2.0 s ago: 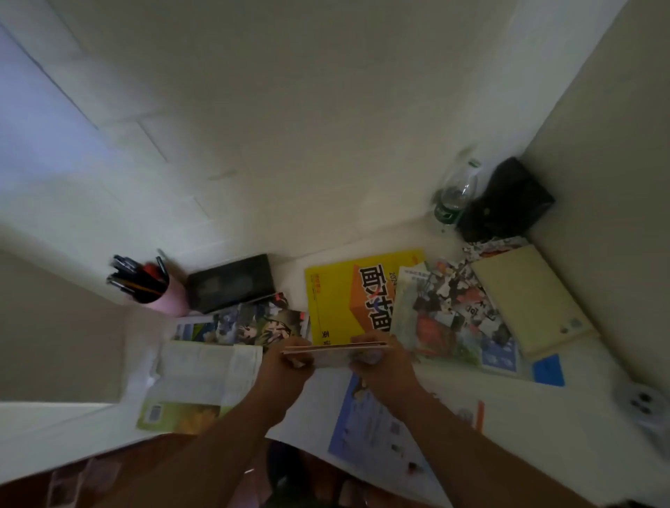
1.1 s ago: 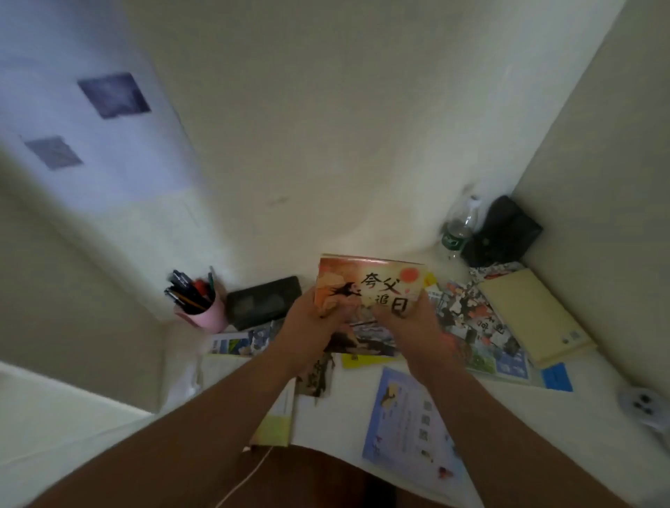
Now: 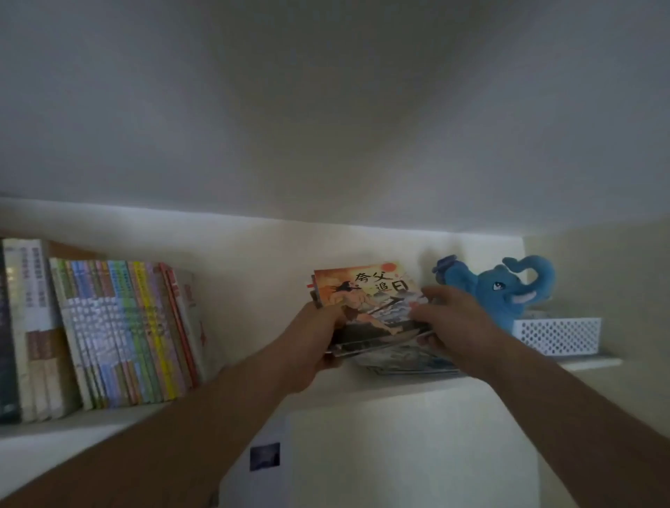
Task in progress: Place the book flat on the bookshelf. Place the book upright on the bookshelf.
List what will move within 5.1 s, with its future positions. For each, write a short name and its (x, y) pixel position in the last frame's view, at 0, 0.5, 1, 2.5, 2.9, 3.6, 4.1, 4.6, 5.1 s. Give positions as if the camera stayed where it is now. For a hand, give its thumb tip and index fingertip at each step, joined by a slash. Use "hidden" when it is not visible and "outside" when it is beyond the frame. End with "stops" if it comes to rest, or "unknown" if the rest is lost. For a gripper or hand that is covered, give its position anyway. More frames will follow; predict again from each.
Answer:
stack of thin picture books with orange cover: (366, 306) (398, 347) (405, 349) (387, 353) (388, 354) (390, 351) hidden hidden hidden
left hand: (344, 326)/(351, 321) (380, 329)/(353, 331) (375, 303)/(351, 313) (366, 329)/(361, 330) (372, 367)/(364, 344) (363, 319)/(359, 325) outside outside outside
right hand: (410, 318)/(413, 306) (429, 339)/(426, 347) (414, 329)/(418, 339) (393, 350)/(399, 350) (396, 370)/(395, 350) unknown

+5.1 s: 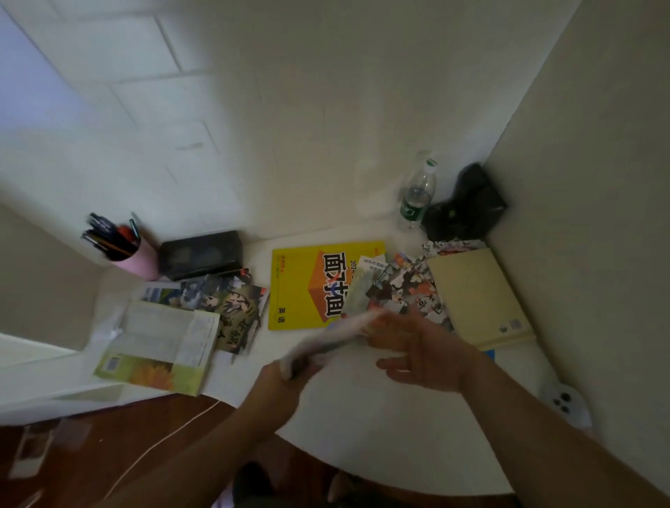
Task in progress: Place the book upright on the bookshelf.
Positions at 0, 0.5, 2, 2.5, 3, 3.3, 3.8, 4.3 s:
Duzhe magazine with green-white front and lavender back: (330, 340) (304, 327) hidden hidden hidden hidden hidden hidden
left hand: (316, 360)/(323, 344) (287, 329)/(302, 323) unknown
right hand: (400, 305)/(374, 322) (372, 335)/(367, 320) unknown

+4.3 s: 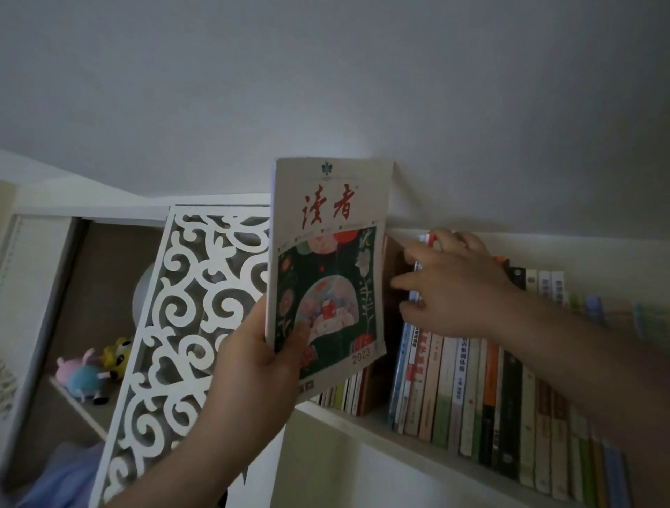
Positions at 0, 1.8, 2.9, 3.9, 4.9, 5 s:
Duzhe magazine with green-white front and lavender back: (328, 278) (412, 322) (381, 311) stops
set of thin books with pastel spines: (618, 330) hidden (621, 401) hidden hidden hidden
left hand: (305, 317)/(318, 298) (395, 331)/(425, 367) (496, 369)/(482, 303) unknown
right hand: (395, 300)/(390, 284) (384, 275)/(408, 239) (642, 412)/outside unknown

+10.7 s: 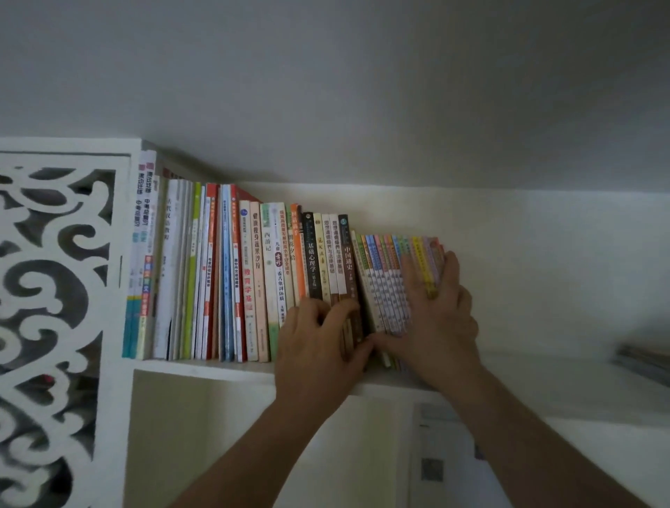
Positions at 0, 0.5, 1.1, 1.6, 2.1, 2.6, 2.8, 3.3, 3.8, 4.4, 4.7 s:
green history book with sunflower cover: (351, 285) (361, 325) stops
cream Modern Chinese textbook: hidden outside outside outside outside outside outside outside outside (352, 500) (301, 461)
set of thin books with pastel spines: (401, 293) (419, 326) stops
left hand: (372, 344)/(352, 309) outside outside outside outside outside outside outside outside outside outside/(254, 493)
right hand: (364, 336)/(416, 251) outside outside outside outside outside outside outside outside outside/(400, 466) (309, 460)/(329, 403)

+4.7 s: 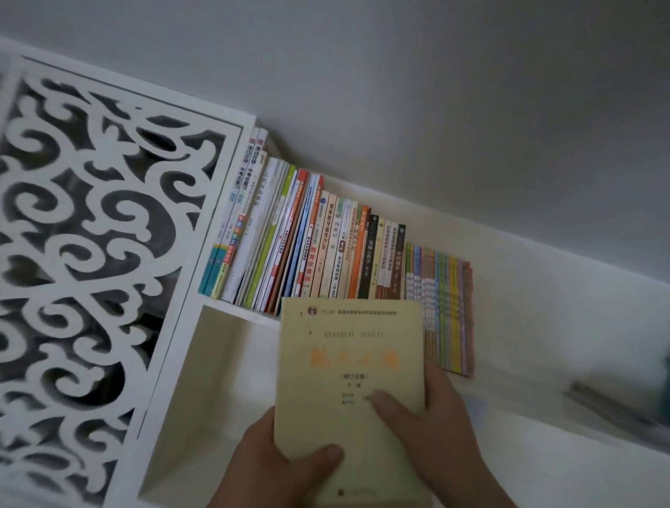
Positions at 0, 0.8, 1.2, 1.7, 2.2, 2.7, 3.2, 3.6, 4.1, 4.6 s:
green history book with sunflower cover: (398, 267) (406, 283) (412, 282) (455, 289) (445, 291) (426, 289) (417, 245) (411, 254) (416, 306) hidden
cream Modern Chinese textbook: (352, 398) (303, 354) (306, 291) (383, 277) (363, 272) (372, 231) (372, 257) (372, 257) (372, 257) hidden
set of thin books with pastel spines: (440, 304) (435, 299) (455, 310) (495, 323) (488, 318) (464, 312) (457, 310) (449, 308) (448, 310) hidden
pair of white and brown books: (386, 262) (393, 284) (396, 280) (437, 286) (431, 294) (412, 279) (406, 244) (401, 252) (403, 302) hidden
left hand: (339, 457)/(322, 410) (306, 399)/(289, 371) (334, 342)/(317, 315) (434, 320)/(425, 267) (420, 315)/(396, 270) (421, 280)/(424, 269) (451, 308)/(456, 276) (435, 327)/(448, 290) (468, 461)/(479, 411) outside
right hand: (369, 394)/(388, 360) (384, 303)/(438, 249) (378, 302)/(431, 249) (417, 309)/(471, 266) (418, 307)/(460, 263) (396, 295)/(433, 256) (440, 327)/(491, 288) (429, 354)/(488, 300) (475, 444)/(490, 390) outside

